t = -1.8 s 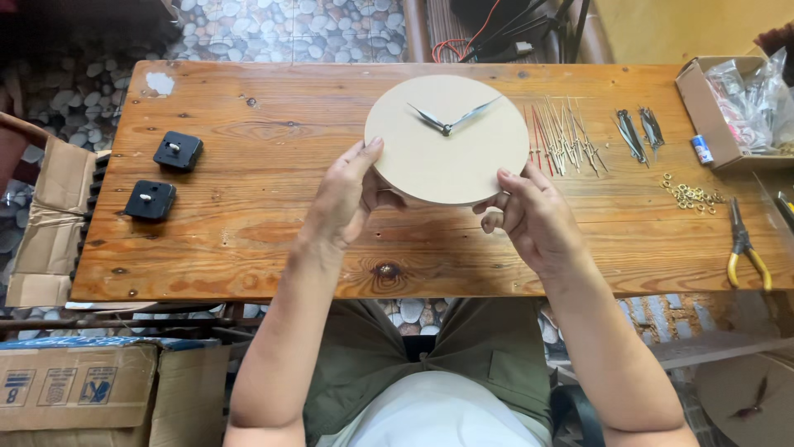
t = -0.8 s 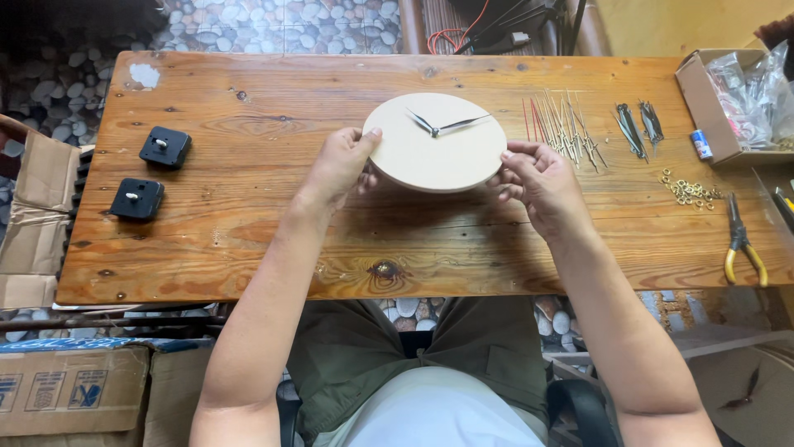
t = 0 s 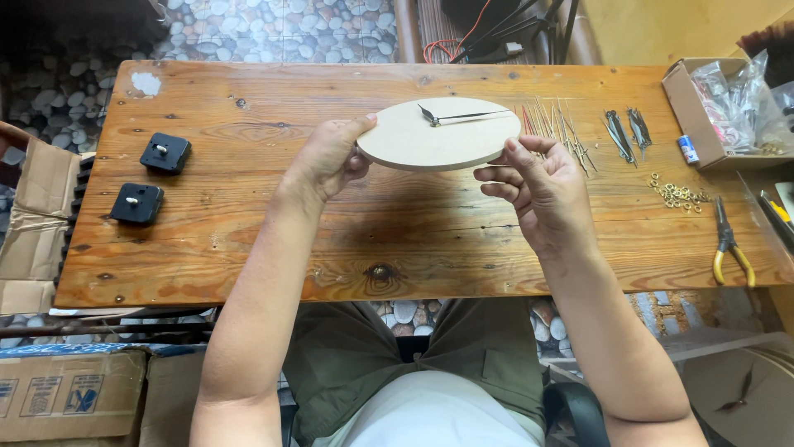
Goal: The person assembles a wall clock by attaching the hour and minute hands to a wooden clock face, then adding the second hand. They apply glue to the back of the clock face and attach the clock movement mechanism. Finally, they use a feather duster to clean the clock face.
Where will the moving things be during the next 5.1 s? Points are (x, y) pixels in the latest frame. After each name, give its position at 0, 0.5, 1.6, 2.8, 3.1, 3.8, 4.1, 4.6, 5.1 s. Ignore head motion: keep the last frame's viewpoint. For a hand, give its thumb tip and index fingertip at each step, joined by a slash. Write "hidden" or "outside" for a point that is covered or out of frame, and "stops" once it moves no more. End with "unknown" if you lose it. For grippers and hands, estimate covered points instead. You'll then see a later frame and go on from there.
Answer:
round wooden clock face with hands: (438, 133) (440, 135) (439, 161) (438, 168) stops
left hand: (375, 115)/(376, 134) (377, 116)/(378, 135) (409, 155)/(418, 131) (415, 166)/(418, 147) (415, 169)/(417, 147) (447, 170)/(439, 152) (451, 165)/(440, 156) stops
right hand: (513, 142)/(522, 141) (517, 144)/(526, 144) (502, 165)/(507, 156) (497, 180)/(502, 169) (503, 171)/(506, 162) (478, 155)/(471, 140) (472, 156)/(468, 145) stops

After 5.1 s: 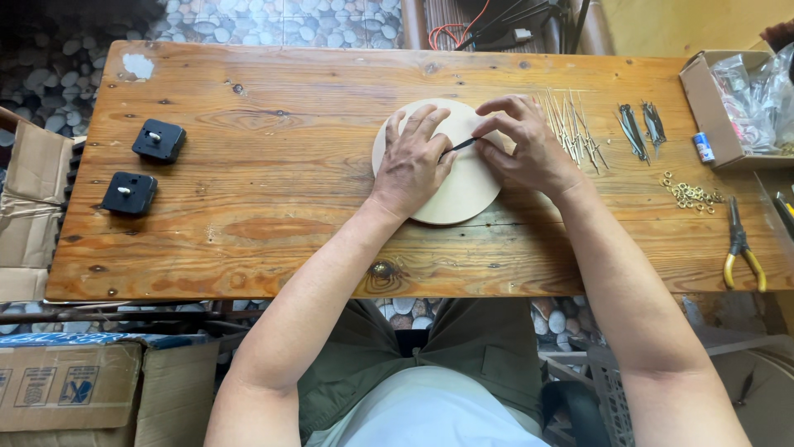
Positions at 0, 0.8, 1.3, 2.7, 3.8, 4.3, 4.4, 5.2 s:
left hand: (455, 156)/(445, 152) (454, 155)/(444, 155) (454, 156)/(445, 151) (394, 142)/(383, 130) (424, 147)/(398, 119) (432, 146)/(407, 115) stops
right hand: (478, 144)/(476, 137) (478, 141)/(477, 135) (478, 143)/(477, 137) (488, 148)/(513, 120) (474, 131)/(502, 105) (466, 128)/(493, 103) (465, 128)/(491, 101) (446, 128)/(468, 99)

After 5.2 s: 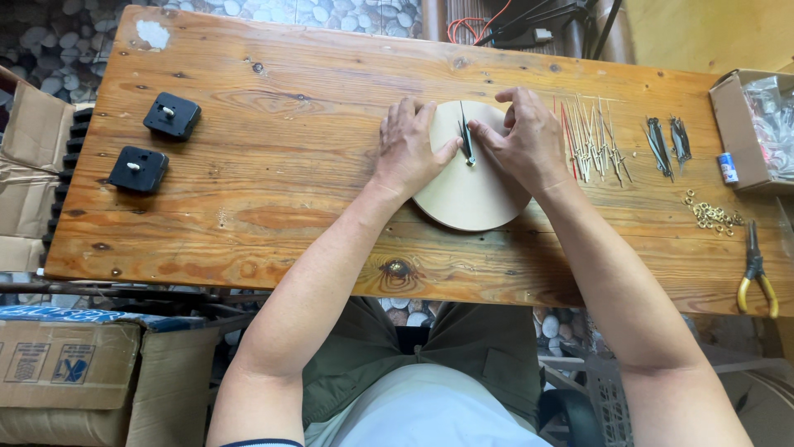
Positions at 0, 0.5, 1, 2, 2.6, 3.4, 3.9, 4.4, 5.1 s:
round wooden clock face with hands: (471, 165) (471, 165) (473, 166) (485, 162) (483, 162) (479, 164) (460, 185) (455, 204) (458, 204)
left hand: (457, 143)/(437, 110) (457, 142)/(436, 109) (432, 131)/(415, 122) (471, 116)/(462, 117) (464, 118)/(458, 118) (471, 118)/(457, 120) (416, 158)/(413, 159) (399, 207)/(384, 202) (420, 196)/(418, 184)
right hand: (472, 127)/(498, 99) (470, 125)/(495, 100) (511, 136)/(529, 121) (491, 148)/(498, 127) (485, 147)/(494, 132) (485, 146)/(486, 132) (475, 181)/(475, 157) (459, 204)/(457, 182) (460, 205)/(457, 193)

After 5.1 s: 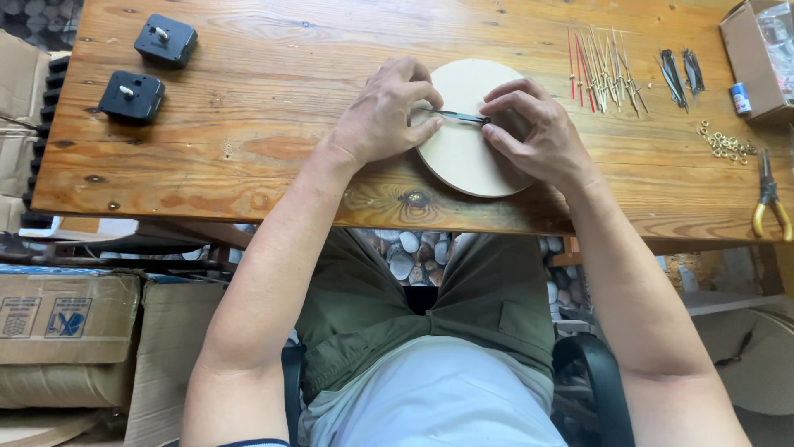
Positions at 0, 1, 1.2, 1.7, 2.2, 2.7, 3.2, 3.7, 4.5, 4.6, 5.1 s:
left hand: (439, 123)/(437, 110) (445, 115)/(442, 111) (444, 115)/(441, 112) (446, 112)/(441, 111) (448, 110)/(443, 110) (449, 109)/(443, 111) (448, 111)/(442, 111) (442, 113)/(440, 111) (397, 79)/(390, 84) (390, 94)/(388, 91) (420, 111)/(420, 106)
right hand: (484, 128)/(481, 114) (481, 128)/(482, 111) (486, 124)/(484, 112) (483, 125)/(482, 118) (483, 125)/(483, 119) (484, 127)/(482, 121) (482, 127)/(482, 122) (482, 126)/(480, 115) (502, 110)/(501, 92) (516, 96)/(517, 87) (545, 87)/(543, 74)

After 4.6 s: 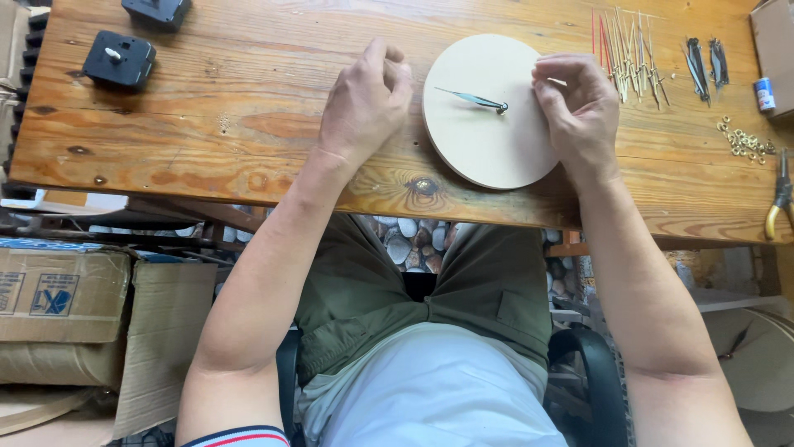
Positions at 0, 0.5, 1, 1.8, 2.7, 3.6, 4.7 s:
round wooden clock face with hands: (493, 110) (504, 108) (522, 90) (507, 96) (508, 94) (511, 90) (522, 89)
left hand: (402, 70)/(400, 67) (434, 90)/(434, 85) (433, 63)/(424, 69) (441, 69)/(454, 20) (451, 70)/(454, 58) (496, 135)/(472, 70) (494, 109)/(460, 70)
right hand: (537, 80)/(540, 70) (568, 70)/(567, 57) (629, 64)/(608, 42) (577, 99)/(557, 85) (581, 96)/(563, 83) (591, 90)/(568, 77) (593, 88)/(566, 69)

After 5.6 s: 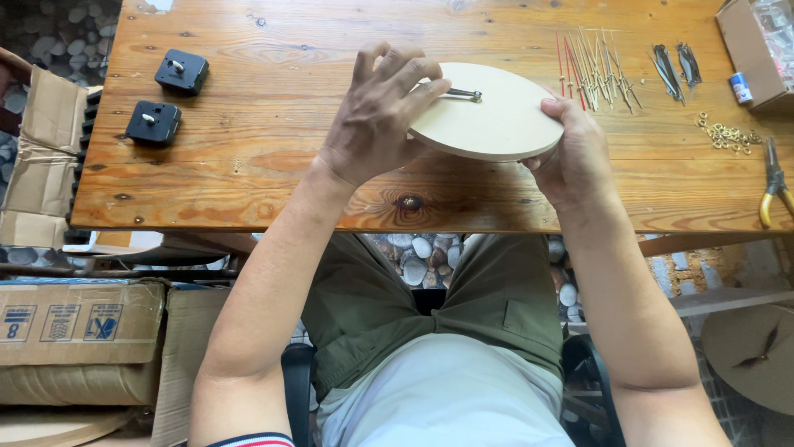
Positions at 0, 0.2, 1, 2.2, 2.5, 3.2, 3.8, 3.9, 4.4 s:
left hand: (456, 130)/(446, 84) (451, 124)/(441, 88) (446, 121)/(434, 93) (439, 129)/(410, 75) (427, 111)/(391, 76) (422, 110)/(398, 73) (419, 112)/(392, 75) (409, 111)/(386, 74) (398, 104)/(403, 94)
right hand: (544, 104)/(521, 91) (544, 105)/(520, 91) (545, 104)/(525, 93) (550, 98)/(534, 91) (551, 97)/(539, 96) (550, 100)/(534, 96) (551, 102)/(531, 89) (552, 102)/(537, 87) (540, 105)/(543, 74)

